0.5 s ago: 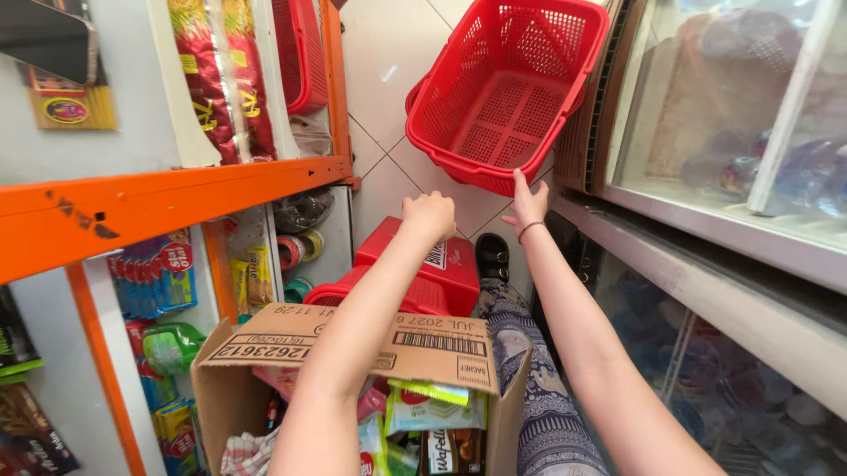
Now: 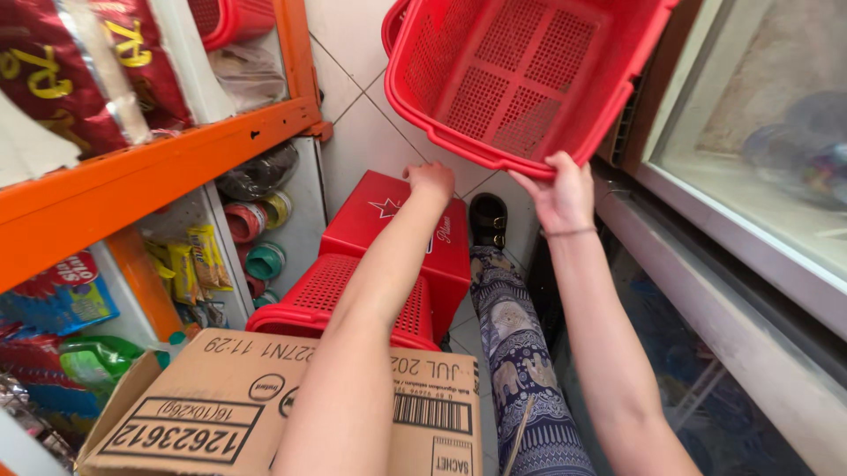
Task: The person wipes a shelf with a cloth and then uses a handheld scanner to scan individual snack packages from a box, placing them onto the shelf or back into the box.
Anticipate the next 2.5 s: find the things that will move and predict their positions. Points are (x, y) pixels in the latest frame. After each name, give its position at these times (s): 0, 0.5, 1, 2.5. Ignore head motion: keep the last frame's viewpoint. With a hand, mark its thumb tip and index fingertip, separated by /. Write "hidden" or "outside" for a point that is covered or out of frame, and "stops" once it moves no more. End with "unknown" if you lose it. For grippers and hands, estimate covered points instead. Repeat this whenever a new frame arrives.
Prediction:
red plastic shopping basket with handles: (520, 69) (527, 107) (520, 98) (467, 90)
left hand: (443, 184)/(440, 176) (444, 122)/(438, 111) (428, 119)/(433, 113) (367, 118)/(392, 120)
right hand: (551, 159)/(557, 144) (569, 186)/(567, 164) (556, 177)/(553, 157) (460, 168)/(469, 169)

